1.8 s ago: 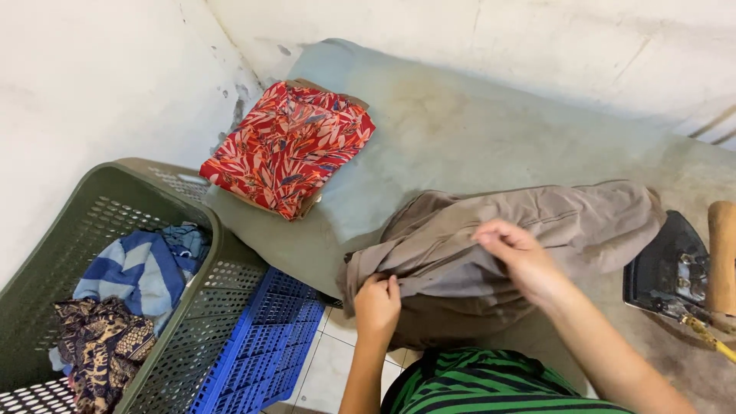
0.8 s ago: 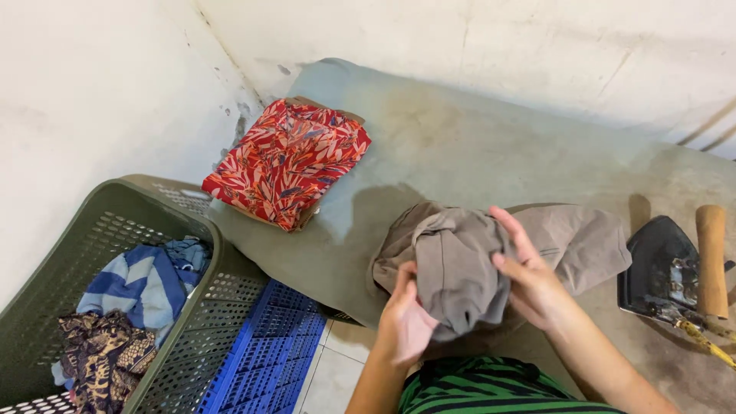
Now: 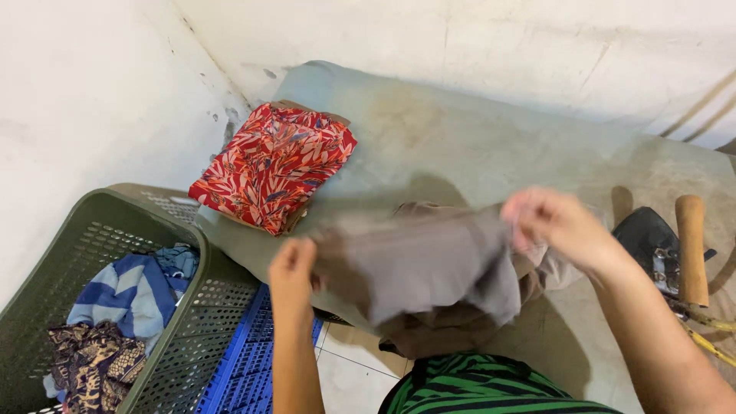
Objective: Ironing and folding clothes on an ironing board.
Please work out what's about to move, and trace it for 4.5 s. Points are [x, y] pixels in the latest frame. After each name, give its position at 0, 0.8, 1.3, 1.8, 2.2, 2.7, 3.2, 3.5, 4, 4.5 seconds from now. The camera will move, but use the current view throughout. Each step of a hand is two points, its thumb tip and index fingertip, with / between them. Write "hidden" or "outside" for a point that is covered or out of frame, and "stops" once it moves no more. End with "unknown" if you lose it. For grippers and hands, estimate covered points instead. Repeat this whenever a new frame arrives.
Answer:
gray-brown T-shirt: [443, 267] [440, 234] [425, 222] [441, 213] [441, 213] [441, 213] [441, 213] [441, 213] [441, 213] [425, 215]
left hand: [307, 242]/[311, 253] [399, 313]/[395, 314] [385, 283]/[366, 256] [452, 304]/[435, 263] [468, 308]/[441, 276] [467, 301]/[460, 288] [466, 310]/[465, 290] [464, 309]/[454, 284] [399, 265]/[387, 239] [386, 217]/[367, 204]
right hand: [513, 222]/[500, 217] [544, 222]/[532, 217] [536, 219]/[530, 200] [484, 300]/[473, 283] [478, 304]/[478, 293] [469, 299]/[472, 286] [473, 299]/[485, 286] [492, 294]/[495, 286] [511, 216]/[507, 208] [484, 211]/[484, 196]

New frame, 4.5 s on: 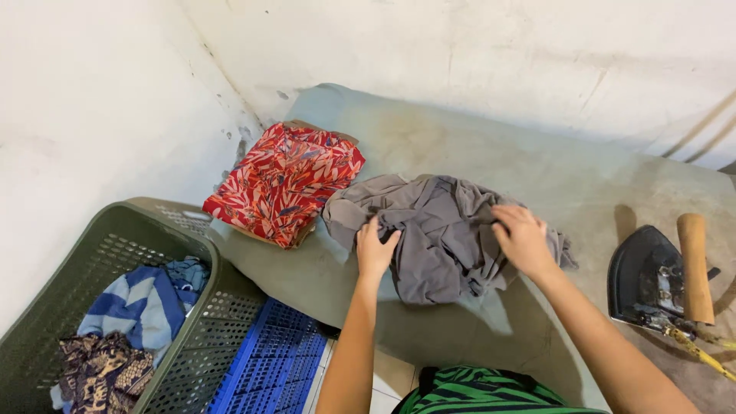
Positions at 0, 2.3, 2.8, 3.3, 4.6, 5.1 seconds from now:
gray-brown T-shirt: [439, 232] [514, 401] hidden [468, 409] [475, 289] [522, 311]
right hand: [495, 231]/[495, 216] outside/[691, 311] outside [695, 343]/[673, 336] [561, 296]/[571, 269] [599, 297]/[594, 284]

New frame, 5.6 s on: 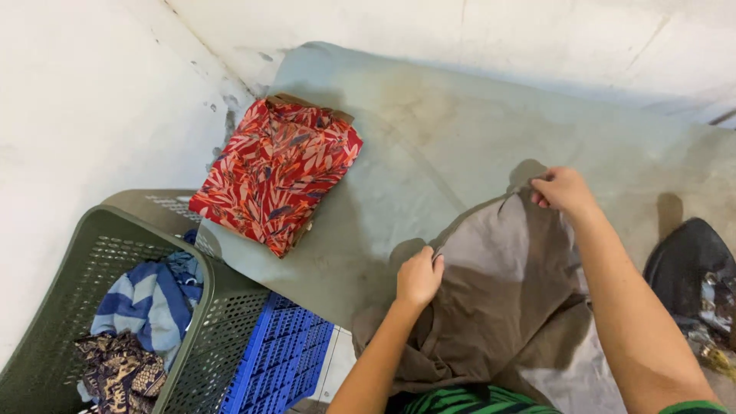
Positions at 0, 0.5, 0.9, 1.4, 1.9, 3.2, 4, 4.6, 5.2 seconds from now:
gray-brown T-shirt: [500, 310] [465, 320] [477, 330] [463, 332] [454, 336] [440, 323] [461, 284] [470, 288] [449, 287]
left hand: [438, 256]/[428, 259] [374, 309]/[354, 310] [436, 243]/[422, 238] [408, 300]/[396, 288] [419, 275]/[406, 252] [345, 277]/[341, 271] [362, 193]/[346, 187] [387, 252]/[383, 258] [367, 281]/[358, 287]
right hand: [538, 176]/[540, 175] [515, 210]/[510, 202] [481, 234]/[488, 227] [447, 262]/[443, 258] [426, 265]/[417, 261] [443, 269]/[445, 257] [480, 165]/[476, 157] [464, 165]/[462, 158] [423, 186]/[416, 162]

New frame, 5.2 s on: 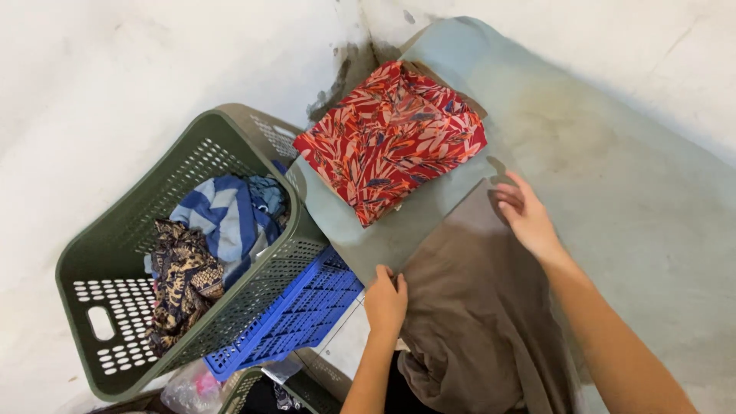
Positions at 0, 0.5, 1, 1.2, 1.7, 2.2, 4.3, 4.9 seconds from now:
gray-brown T-shirt: [483, 316] [485, 318] [487, 317] [484, 318] [480, 322] [480, 330] hidden [516, 361]
black iron with wooden handle: hidden hidden outside [692, 353] [510, 220] [475, 260] [665, 335] [665, 335]
left hand: [402, 272]/[389, 273] [422, 248]/[410, 247] [416, 247]/[409, 251] [412, 246]/[407, 251] [408, 245]/[405, 254] [397, 243]/[401, 253] [426, 266]/[415, 239] [465, 294]/[460, 288]

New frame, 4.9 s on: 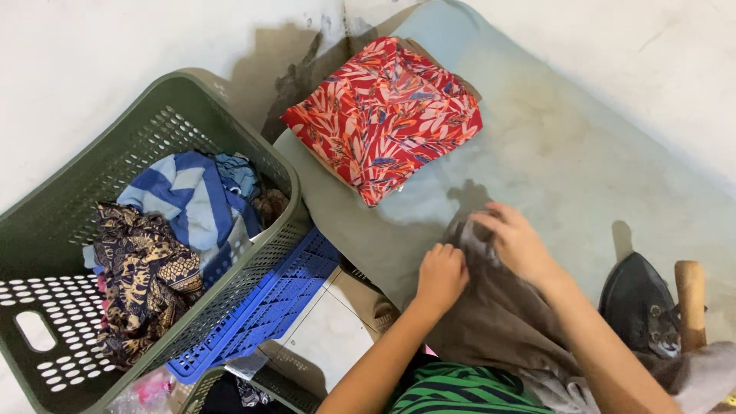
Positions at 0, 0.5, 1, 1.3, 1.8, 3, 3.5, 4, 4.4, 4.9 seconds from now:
gray-brown T-shirt: [517, 328] [512, 296] [507, 286] [504, 285] [501, 277] [497, 279] [509, 287] [490, 280] [494, 283] [508, 292]
black iron with wooden handle: [653, 310] [653, 310] [653, 310] [653, 310] [653, 310] [653, 310] [653, 310] [653, 310] [653, 310] [655, 334]
left hand: [462, 269]/[458, 263] [488, 231]/[488, 220] [461, 232]/[454, 221] [456, 229]/[449, 216] [439, 240]/[424, 228] [411, 250]/[399, 237] [441, 284]/[422, 273] [414, 231]/[406, 229] [410, 229]/[402, 219] [409, 233]/[405, 215]
right hand: [501, 236]/[479, 216] [508, 229]/[503, 219] [520, 231]/[503, 218] [475, 233]/[465, 221] [507, 199]/[505, 192] [521, 224]/[521, 217] [545, 222]/[556, 207] [485, 181]/[484, 179] [534, 248]/[539, 224] [670, 342]/[700, 350]

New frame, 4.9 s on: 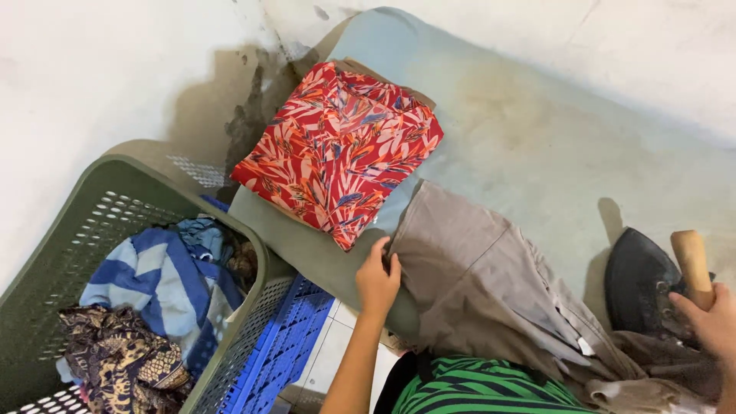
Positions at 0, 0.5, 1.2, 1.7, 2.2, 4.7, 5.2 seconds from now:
gray-brown T-shirt: [506, 293] [492, 300] [498, 309] [486, 285] [495, 295] [510, 201] [530, 229]
black iron with wooden handle: [658, 290] [515, 232] [425, 281] [549, 246] [683, 291] outside outside
left hand: [394, 255]/[385, 238] [392, 257]/[382, 241] [425, 346]/[424, 332] [425, 349]/[417, 338] [425, 334]/[419, 338] [288, 336]/[285, 344] [266, 395]/[269, 399]
right hand: [674, 294]/[703, 294] [541, 239]/[545, 220] [431, 283]/[427, 259] [568, 240]/[583, 237] [690, 300]/[686, 293] unknown

